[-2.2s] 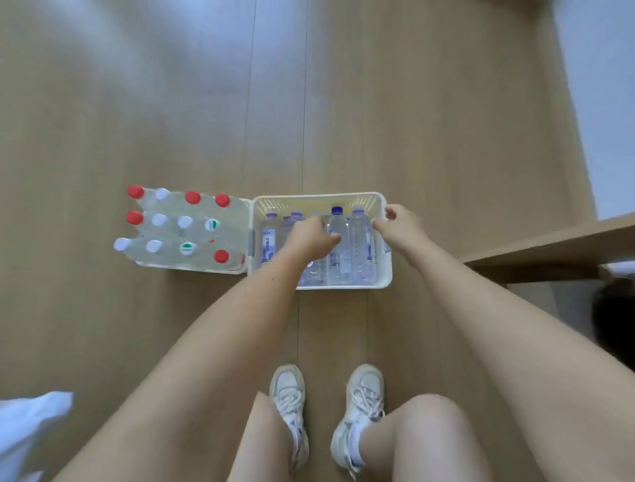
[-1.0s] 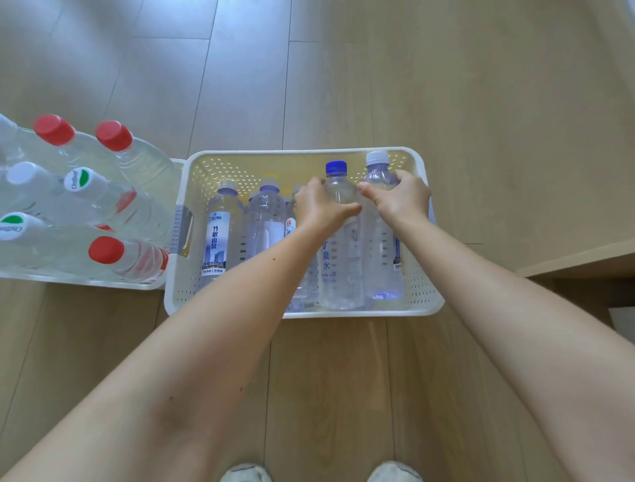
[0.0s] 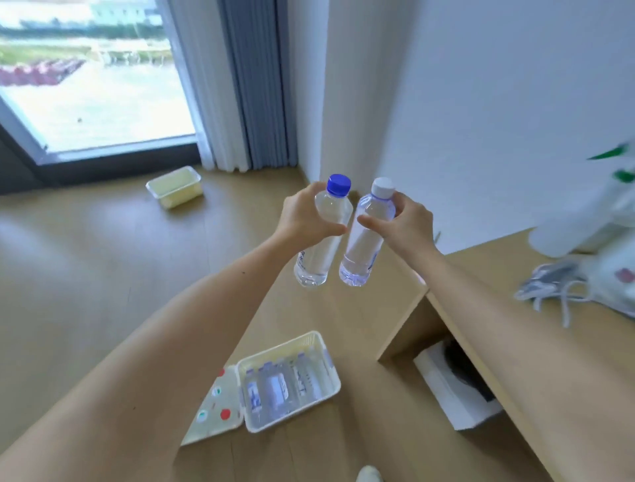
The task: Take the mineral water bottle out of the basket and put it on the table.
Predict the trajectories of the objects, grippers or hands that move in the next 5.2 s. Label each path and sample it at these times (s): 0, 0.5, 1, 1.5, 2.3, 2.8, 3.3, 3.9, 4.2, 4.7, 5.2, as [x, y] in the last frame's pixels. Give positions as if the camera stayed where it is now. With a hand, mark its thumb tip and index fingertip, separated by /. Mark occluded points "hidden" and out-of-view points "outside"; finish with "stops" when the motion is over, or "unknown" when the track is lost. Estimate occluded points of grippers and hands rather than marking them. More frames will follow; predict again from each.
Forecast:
clear water bottle with blue cap: [322, 234] [600, 312] outside outside outside stops
purple-tinted water bottle with white cap: [365, 235] outside outside outside outside stops
purple-tinted water bottle with pale label: [277, 387] [277, 387] [277, 387] [277, 387] [277, 387] [277, 387] [277, 387] [273, 387] [272, 384] [261, 322] [317, 232]
clear water bottle with white and red label: [286, 383] [286, 383] [286, 383] [286, 383] [286, 383] [286, 383] [286, 383] [284, 385] [285, 383] [281, 316] [347, 253]
left hand: [349, 226]/[332, 185] outside outside outside [416, 291]/[403, 269] [277, 351]/[265, 344] [276, 373]/[263, 373] [276, 372]/[268, 376] [278, 369]/[271, 372] [276, 316]/[260, 304] [340, 230]/[323, 197]
right hand: [360, 215]/[370, 199] outside outside outside [442, 305]/[450, 298] [297, 348]/[303, 341] [285, 364]/[292, 359] [273, 366]/[281, 364] [278, 363]/[281, 364] [276, 308]/[282, 301] [346, 224]/[360, 227]

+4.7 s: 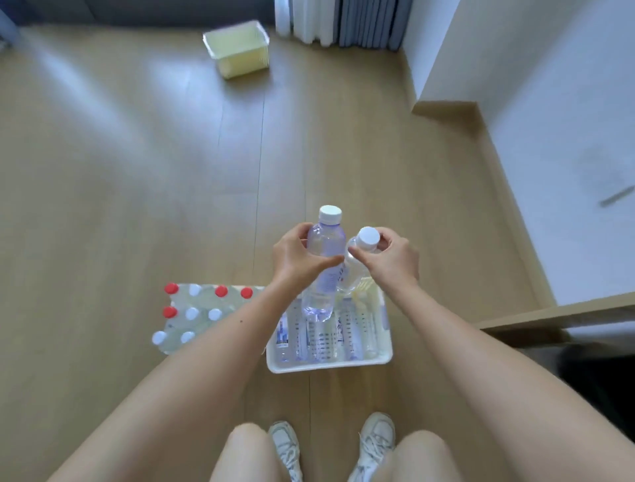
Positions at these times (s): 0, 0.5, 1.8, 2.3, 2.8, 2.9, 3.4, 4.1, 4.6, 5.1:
clear water bottle with white and red label: [356, 262] outside hidden hidden hidden hidden hidden hidden hidden hidden

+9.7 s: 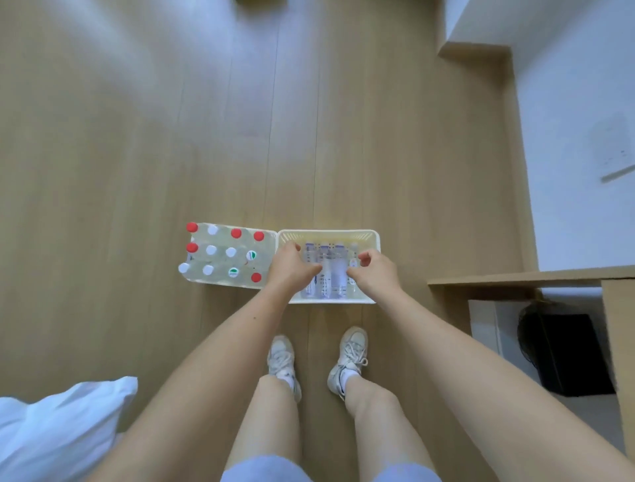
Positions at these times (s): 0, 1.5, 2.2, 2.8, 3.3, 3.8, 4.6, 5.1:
purple-tinted water bottle with blue picture label: hidden [312, 269] [397, 179] outside outside outside outside outside
purple-tinted water bottle with pale label: hidden [338, 271] [435, 195] outside outside outside outside outside
left hand: [320, 263]/[297, 245] [325, 251]/[317, 246] [409, 175]/[414, 152] unknown
right hand: [349, 267]/[358, 254] [329, 249]/[334, 242] [466, 183]/[465, 157] unknown

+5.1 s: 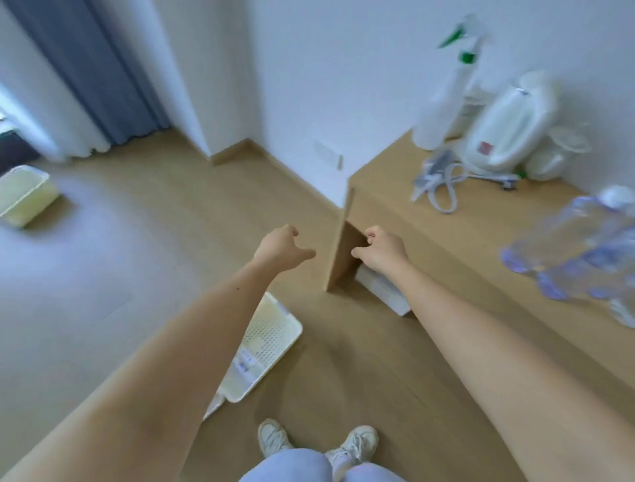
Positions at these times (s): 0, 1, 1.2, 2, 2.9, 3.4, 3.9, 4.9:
purple-tinted water bottle with white cap: [247, 347] [247, 347] [247, 347] [237, 364] [245, 295] [452, 309] outside outside
clear water bottle with white and red label: [263, 333] [263, 333] [263, 333] [251, 355] [274, 280] [474, 314] outside outside
left hand: [315, 249]/[295, 231] [234, 341]/[219, 347] [239, 345]/[224, 352] [230, 343]/[228, 348] [252, 290]/[243, 283] [470, 293]/[453, 273] outside outside
right hand: [354, 249]/[366, 233] [248, 320]/[247, 309] [246, 337]/[249, 328] [230, 343]/[239, 339] [269, 273]/[273, 262] [493, 301]/[510, 293] outside outside

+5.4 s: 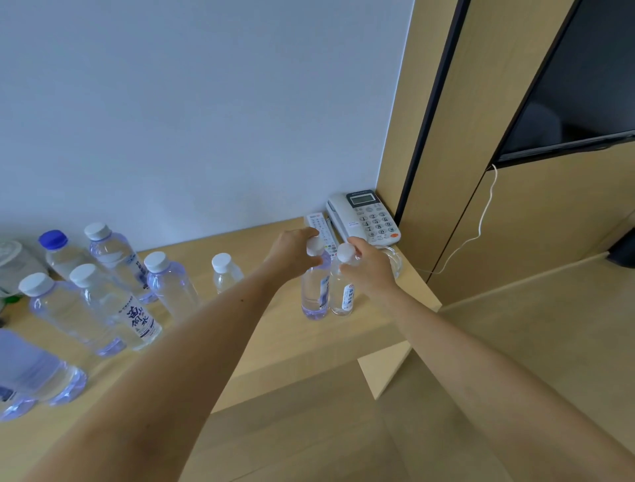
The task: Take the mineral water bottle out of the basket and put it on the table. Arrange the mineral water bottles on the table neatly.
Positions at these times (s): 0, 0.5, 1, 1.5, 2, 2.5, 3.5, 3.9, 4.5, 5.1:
purple-tinted water bottle with blue picture label: [12, 403] [12, 403] [12, 403] [12, 403] outside outside [38, 241] [29, 237] [18, 235] [7, 234]
left hand: [320, 259]/[316, 233] [273, 295]/[268, 276] [10, 417]/[17, 393] outside outside outside [29, 264]/[30, 245] [36, 260]/[30, 238] [36, 257]/[33, 237] [28, 258]/[31, 241]
right hand: [344, 265]/[346, 240] [308, 305]/[309, 291] [70, 417]/[77, 384] outside outside outside outside/[19, 212] outside/[20, 208] outside/[13, 206] [9, 217]/[29, 212]

